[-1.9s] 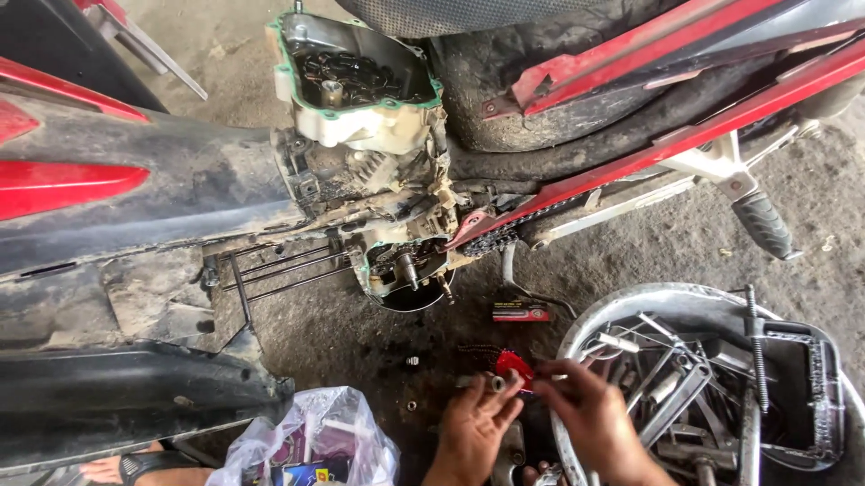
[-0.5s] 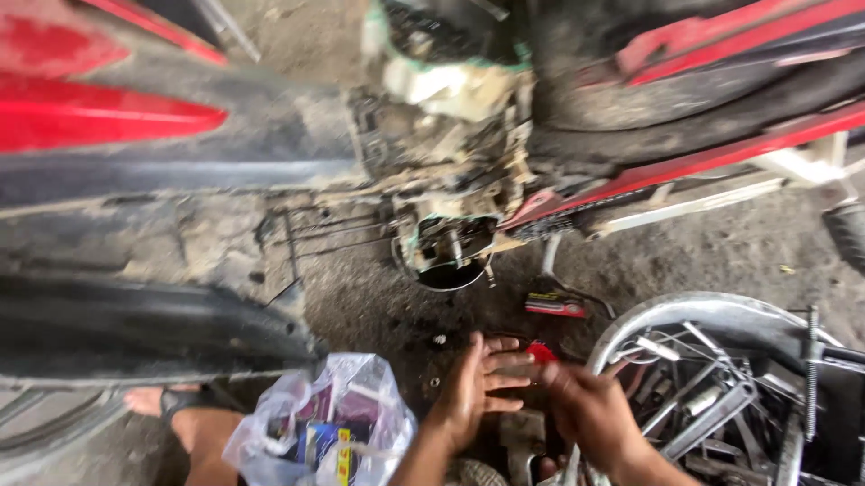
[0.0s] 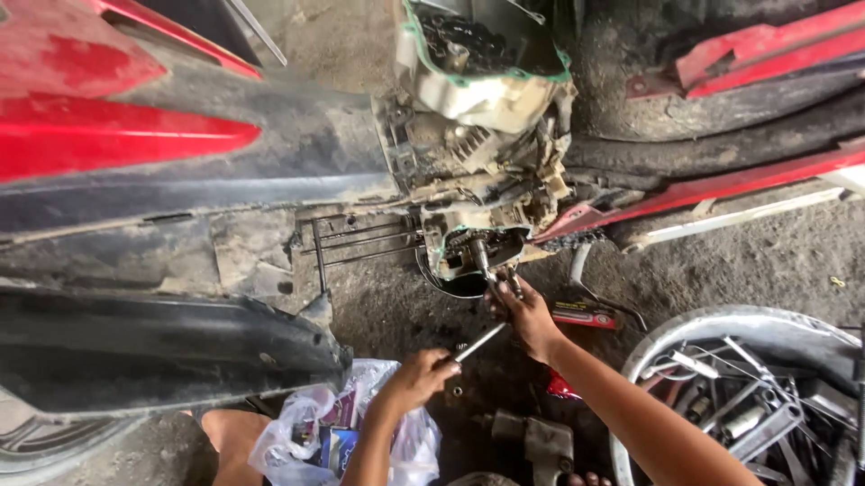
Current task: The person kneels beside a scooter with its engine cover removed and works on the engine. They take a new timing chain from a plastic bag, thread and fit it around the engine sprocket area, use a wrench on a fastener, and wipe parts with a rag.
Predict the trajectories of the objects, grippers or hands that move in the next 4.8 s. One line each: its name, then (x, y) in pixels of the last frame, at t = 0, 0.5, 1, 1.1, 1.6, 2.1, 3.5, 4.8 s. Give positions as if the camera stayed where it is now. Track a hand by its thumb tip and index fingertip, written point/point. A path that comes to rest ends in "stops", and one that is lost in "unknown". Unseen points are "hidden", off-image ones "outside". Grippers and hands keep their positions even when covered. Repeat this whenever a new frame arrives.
L-shaped socket wrench: (476, 344) (443, 310) (423, 297) (431, 303) (432, 302) (431, 304) (446, 312) (466, 313)
left hand: (458, 367)/(453, 372) (421, 327)/(411, 321) (402, 308)/(392, 301) (410, 318)/(400, 313) (414, 316)/(404, 315) (414, 327)/(402, 332) (435, 351)/(432, 369) (467, 366)/(461, 385)
right hand: (504, 289)/(498, 279) (489, 269)/(485, 268) (481, 269)/(474, 251) (481, 266)/(474, 249) (485, 264)/(480, 247) (491, 261)/(479, 245) (436, 319)/(428, 331) (444, 331)/(454, 336)

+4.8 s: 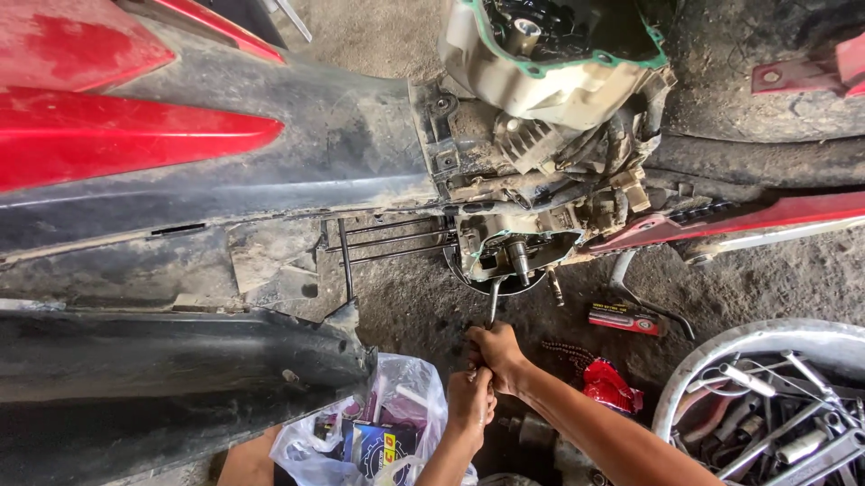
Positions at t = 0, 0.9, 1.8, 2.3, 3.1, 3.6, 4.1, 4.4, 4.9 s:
L-shaped socket wrench: (492, 313) (490, 315) (492, 311) (495, 310) (493, 312) (536, 326) (772, 410) (786, 425) (786, 425)
dirty white rag: (506, 481) (506, 481) (506, 481) (506, 481) (506, 481) (506, 481) (506, 481) (544, 430) (538, 348)
left hand: (491, 369)/(484, 390) (451, 341)/(488, 386) (475, 348)/(496, 373) (480, 350)/(503, 366) (480, 350)/(500, 370) (528, 380)/(522, 419) unknown
right hand: (468, 331)/(479, 338) (468, 325)/(476, 334) (472, 330)/(480, 340) (474, 331)/(485, 341) (474, 334)/(482, 342) (515, 349)/(520, 362) (724, 444)/(745, 436) (552, 419)/(544, 400) (522, 254)/(522, 243)

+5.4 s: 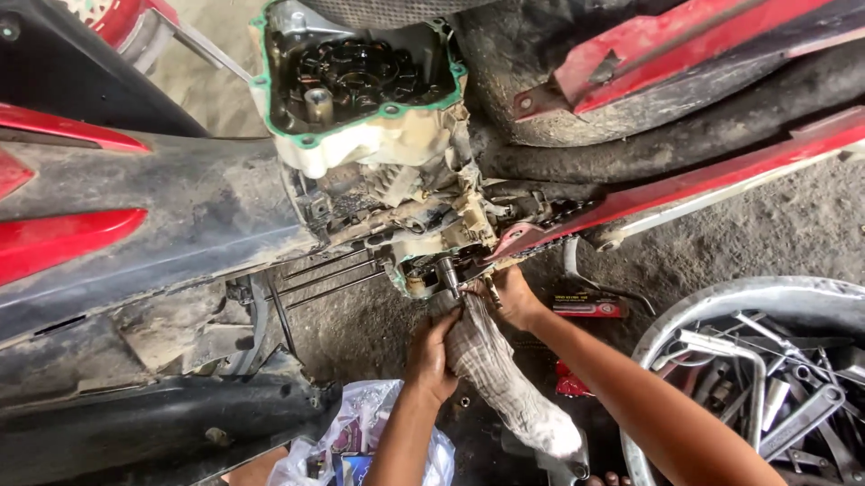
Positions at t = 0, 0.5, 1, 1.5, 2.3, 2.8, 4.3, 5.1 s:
dirty white rag: (500, 375) (504, 360) (497, 397) (499, 484) (493, 474) (479, 429) (479, 449) (430, 433)
left hand: (454, 311)/(461, 303) (458, 307)/(464, 297) (471, 355)/(463, 348) (476, 406)/(485, 416) (479, 407)/(482, 392) (460, 320)/(459, 314) (455, 329)/(470, 311) (446, 406)/(443, 388)
right hand: (480, 280)/(484, 267) (482, 277)/(473, 267) (492, 346)/(492, 329) (530, 484)/(523, 432) (515, 385)/(521, 357) (455, 334)/(461, 303) (412, 378)/(434, 308) (436, 421)/(439, 360)

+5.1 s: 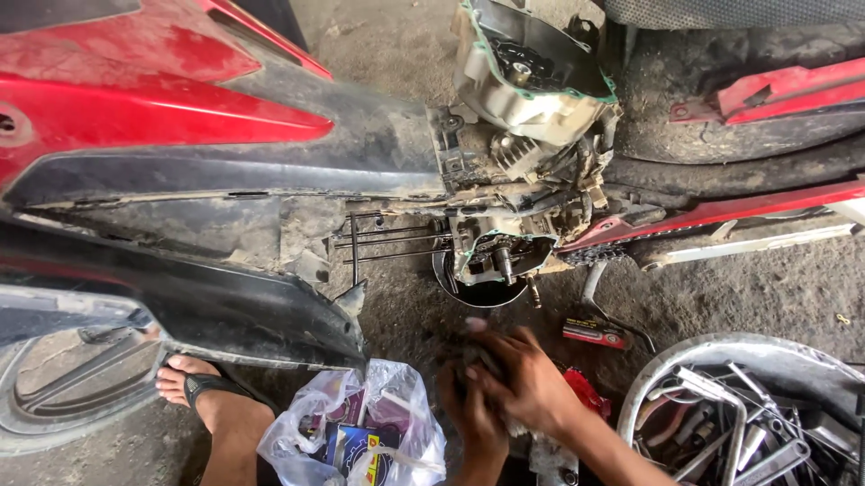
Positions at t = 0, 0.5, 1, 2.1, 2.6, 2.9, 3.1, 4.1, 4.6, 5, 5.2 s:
dirty white rag: (484, 371) (627, 405) (681, 412) hidden hidden (840, 477) (840, 477) (840, 477) hidden hidden hidden
small metal sprocket: (475, 354) (475, 354) (475, 354) (475, 354) (492, 354) (508, 354) (535, 376) (564, 385) (547, 384) (555, 390) (561, 387)
left hand: (475, 369)/(473, 354) (627, 445)/(622, 400) (662, 463)/(666, 447) (463, 338)/(462, 334) (469, 357)/(469, 349) (513, 367)/(499, 361) (538, 394)/(529, 388) (535, 397)/(555, 390) (551, 404)/(557, 391) (550, 411)/(551, 399) (550, 410)/(547, 396)
right hand: (473, 374)/(481, 325) (666, 369)/(661, 364) (720, 385)/(701, 374) (749, 399)/(769, 379) (640, 413)/(642, 391) (607, 415)/(603, 398) (572, 406)/(562, 379) (564, 405)/(569, 376) (565, 398)/(566, 383) (584, 387)/(567, 382) (575, 397)/(566, 382)

